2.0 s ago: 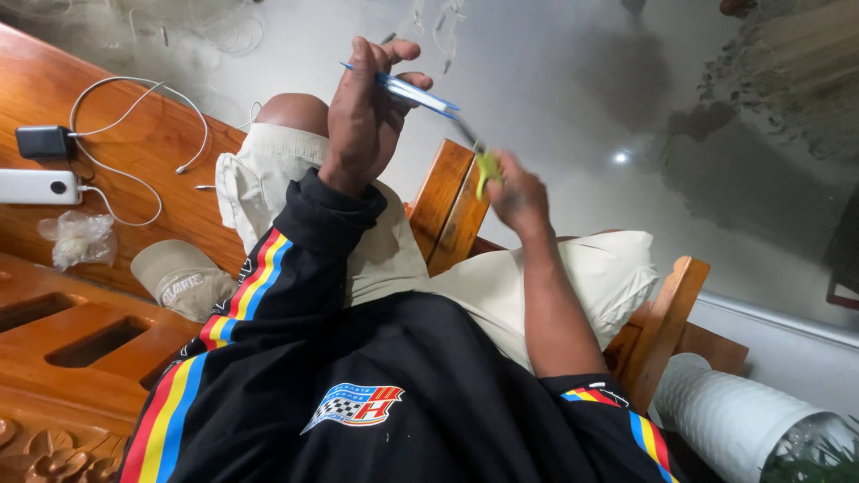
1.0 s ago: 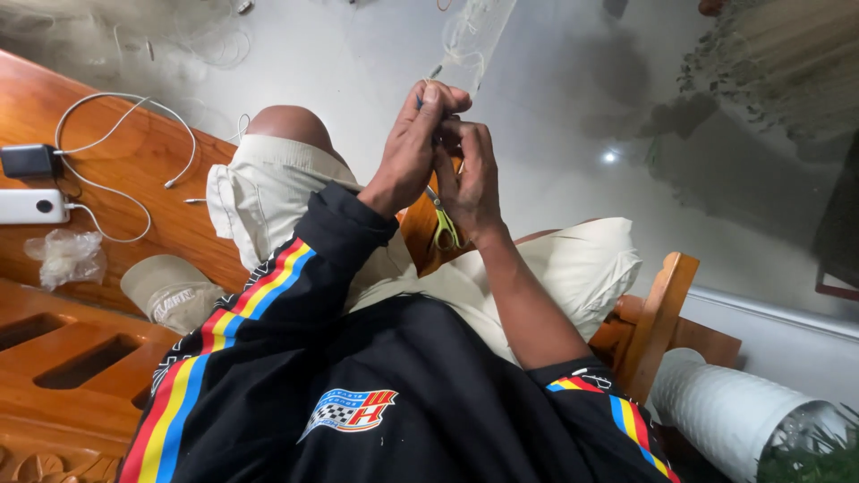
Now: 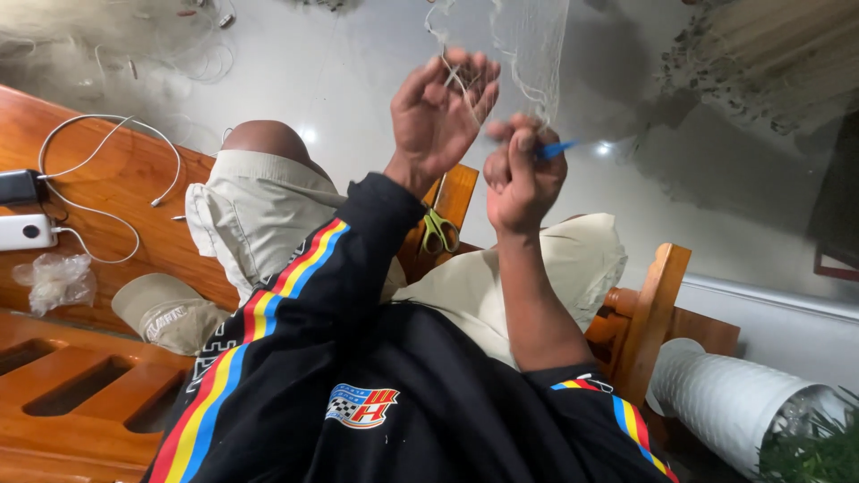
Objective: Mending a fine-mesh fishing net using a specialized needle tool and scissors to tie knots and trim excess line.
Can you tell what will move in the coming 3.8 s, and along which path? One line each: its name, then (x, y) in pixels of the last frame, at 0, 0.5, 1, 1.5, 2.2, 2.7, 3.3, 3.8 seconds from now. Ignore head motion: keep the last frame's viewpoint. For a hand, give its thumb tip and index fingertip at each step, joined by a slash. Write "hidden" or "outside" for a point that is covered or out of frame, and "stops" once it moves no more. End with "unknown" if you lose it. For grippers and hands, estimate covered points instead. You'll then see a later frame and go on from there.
blue netting needle: (550, 149) (582, 148) (587, 137) (601, 136) (603, 133) (601, 130) (553, 134) (544, 132)
fine-mesh fishing net: (521, 56) (543, 69) (541, 74) (550, 72) (548, 71) (529, 72) (511, 68) (511, 62)
left hand: (438, 61)/(461, 58) (370, 39)/(383, 20) (354, 62)/(371, 47) (381, 87)/(333, 32) (407, 122)/(342, 70) (420, 134)/(363, 76) (357, 97)/(331, 40) (360, 94)/(344, 40)
right hand: (523, 136)/(512, 123) (567, 131)/(553, 132) (573, 122)/(559, 120) (588, 121)/(573, 119) (590, 118)/(577, 118) (588, 116)/(575, 116) (535, 125)/(526, 126) (527, 122)/(515, 121)

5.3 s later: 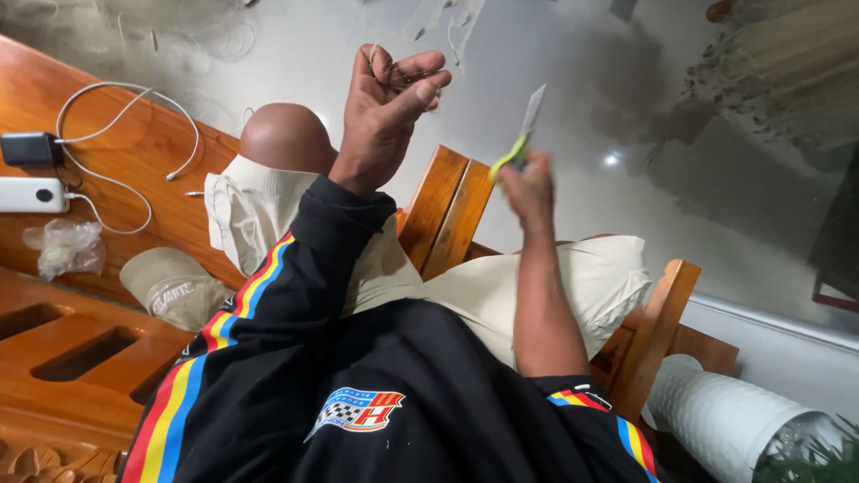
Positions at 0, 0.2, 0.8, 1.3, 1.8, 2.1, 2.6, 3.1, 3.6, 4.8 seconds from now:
green-handled scissors: (519, 142) (568, 105) (501, 122) (501, 121) (504, 123) (504, 122) (508, 122) (512, 123) (497, 124) (495, 124)
blue netting needle: hidden (560, 144) (514, 142) (512, 138) (510, 139) (512, 138) (516, 138) (520, 145) (508, 139) (505, 139)
fine-mesh fishing net: (450, 32) (454, 34) (459, 42) (464, 46) (467, 48) (470, 49) (471, 47) (467, 46) (450, 48) (460, 54)
left hand: (432, 91)/(384, 78) (428, 79)/(395, 88) (437, 89)/(419, 106) (438, 91)/(422, 110) (439, 94)/(424, 111) (441, 93)/(426, 111) (441, 93)/(434, 108) (443, 93)/(429, 110) (445, 98)/(406, 100) (452, 98)/(415, 100)
right hand: (499, 171)/(516, 164) (533, 132)/(574, 106) (497, 142)/(518, 107) (497, 141)/(519, 107) (503, 137)/(520, 109) (504, 136)/(522, 107) (507, 136)/(524, 106) (509, 142)/(526, 106) (496, 142)/(514, 109) (498, 145)/(514, 109)

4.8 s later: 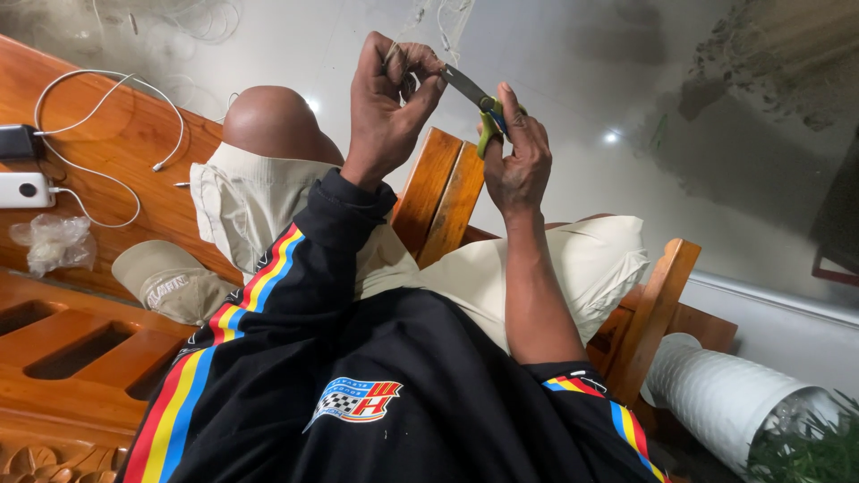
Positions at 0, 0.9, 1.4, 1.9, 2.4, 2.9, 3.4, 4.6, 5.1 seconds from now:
green-handled scissors: (486, 106) (454, 176) (448, 197) (454, 200) stops
blue netting needle: (498, 121) hidden hidden (491, 80) (613, 42) (567, 48) (557, 67) (552, 73) (545, 80)
fine-mesh fishing net: (446, 30) outside outside outside outside outside outside outside (466, 2)
left hand: (438, 79)/(399, 81) (337, 21)/(350, 30) outside (466, 77)/(443, 58) (489, 50)/(450, 32) (498, 49)/(457, 37) (480, 43)/(439, 31) (472, 49)/(424, 37) (481, 65)/(437, 54)
right hand: (491, 128)/(506, 89) (466, 185)/(456, 181) (461, 207)/(460, 201) (493, 98)/(483, 89) (649, 50)/(638, 26) (597, 47)/(585, 27) (589, 52)/(569, 49) (563, 60)/(548, 59) (508, 74)/(502, 77)

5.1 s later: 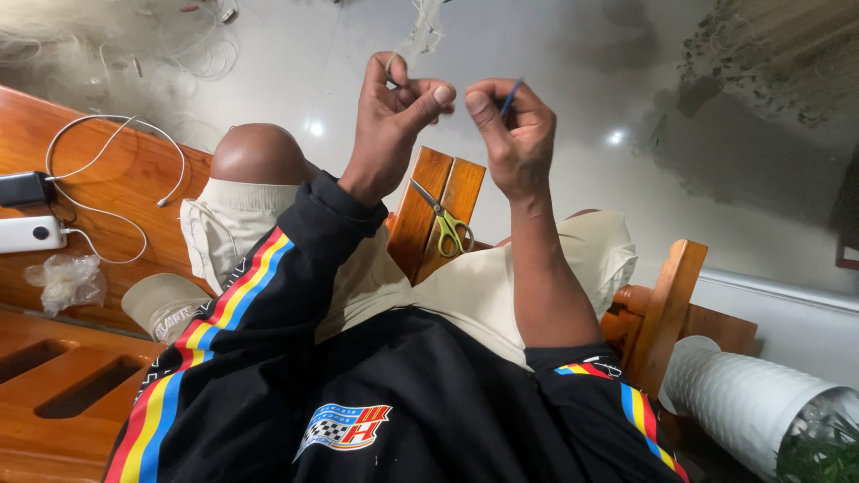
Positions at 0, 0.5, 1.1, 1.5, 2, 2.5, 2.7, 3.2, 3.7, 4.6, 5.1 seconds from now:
blue netting needle: (510, 99) (542, 94) (544, 95) (516, 89) (497, 90) (500, 93) (486, 101) (494, 116) (496, 122) (454, 95) (444, 93)
fine-mesh fishing net: (424, 32) (437, 33) (445, 33) (419, 25) (422, 26) (427, 28) (435, 39) (432, 47) (432, 48) (421, 25) (430, 27)
left hand: (444, 90)/(403, 83) (413, 76)/(412, 90) (423, 88)/(428, 98) (387, 62)/(405, 73) (408, 81)/(377, 100) (427, 95)/(377, 99) (429, 96)/(380, 102) (432, 109)/(386, 114) (434, 110)/(387, 119) (419, 85)/(371, 94) (427, 92)/(377, 97)
right hand: (473, 97)/(469, 100) (501, 90)/(495, 92) (504, 89)/(500, 91) (477, 76)/(476, 86) (459, 75)/(458, 83) (462, 80)/(460, 86) (454, 90)/(453, 92) (455, 106)/(454, 108) (451, 108)/(451, 110) (469, 99)/(460, 98) (457, 95)/(452, 108)

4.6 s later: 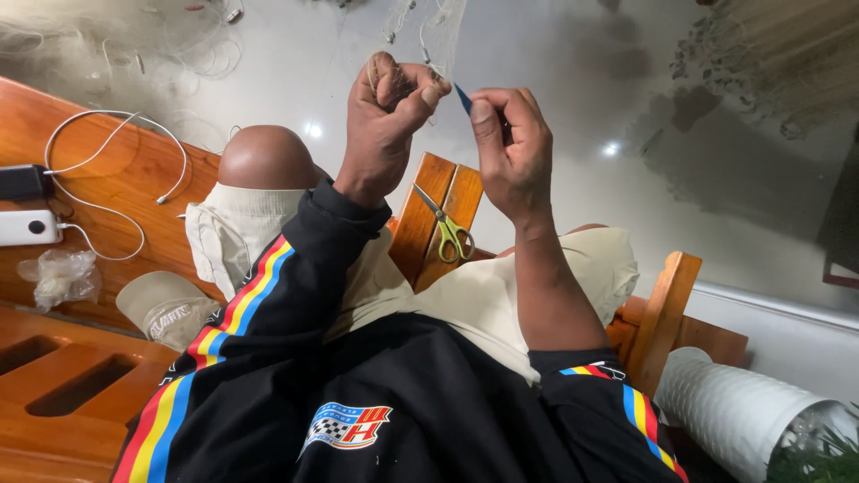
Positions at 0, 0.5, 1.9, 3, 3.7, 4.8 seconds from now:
blue netting needle: (467, 103) (458, 101) (452, 138) (550, 154) (457, 123) (444, 158)
left hand: (433, 93)/(386, 100) (441, 100)/(391, 103) (437, 86)/(383, 96) (447, 99)/(396, 108) (438, 107)/(388, 112) (416, 104)/(382, 122)
right hand: (482, 108)/(472, 106) (470, 104)/(464, 116) (458, 132)/(458, 113) (546, 160)/(542, 143) (442, 121)/(443, 151) (431, 156)/(425, 166)

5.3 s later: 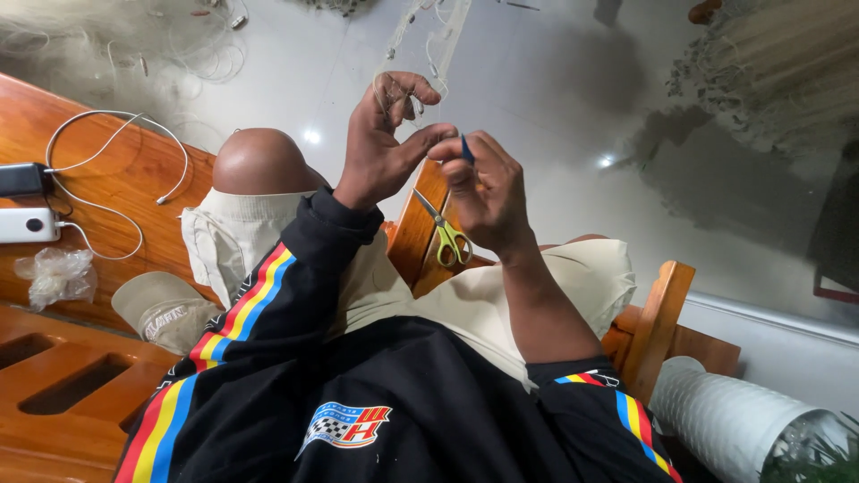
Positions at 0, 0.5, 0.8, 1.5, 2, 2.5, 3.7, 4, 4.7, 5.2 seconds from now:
blue netting needle: (466, 150) (506, 96) (466, 114) (454, 100) (605, 98) (569, 174) (475, 108) (472, 113) (472, 112) (430, 138)
fine-mesh fishing net: (432, 44) (438, 41) (442, 40) (459, 35) (452, 47) (445, 49) (439, 50) (436, 45) (440, 47) (446, 39)
left hand: (453, 124)/(393, 123) (416, 83)/(382, 108) (424, 89)/(393, 111) (444, 99)/(417, 116) (438, 93)/(407, 119) (441, 107)/(393, 120) (429, 128)/(384, 124) (430, 128)/(386, 124) (431, 129)/(391, 123) (427, 113)/(394, 117)
right hand: (452, 160)/(433, 158) (504, 112)/(501, 74) (479, 118)/(476, 88) (462, 124)/(468, 76) (607, 107)/(604, 90) (555, 188)/(543, 174) (491, 99)/(483, 94) (487, 100)/(482, 100) (484, 99)/(486, 103) (428, 139)/(424, 118)

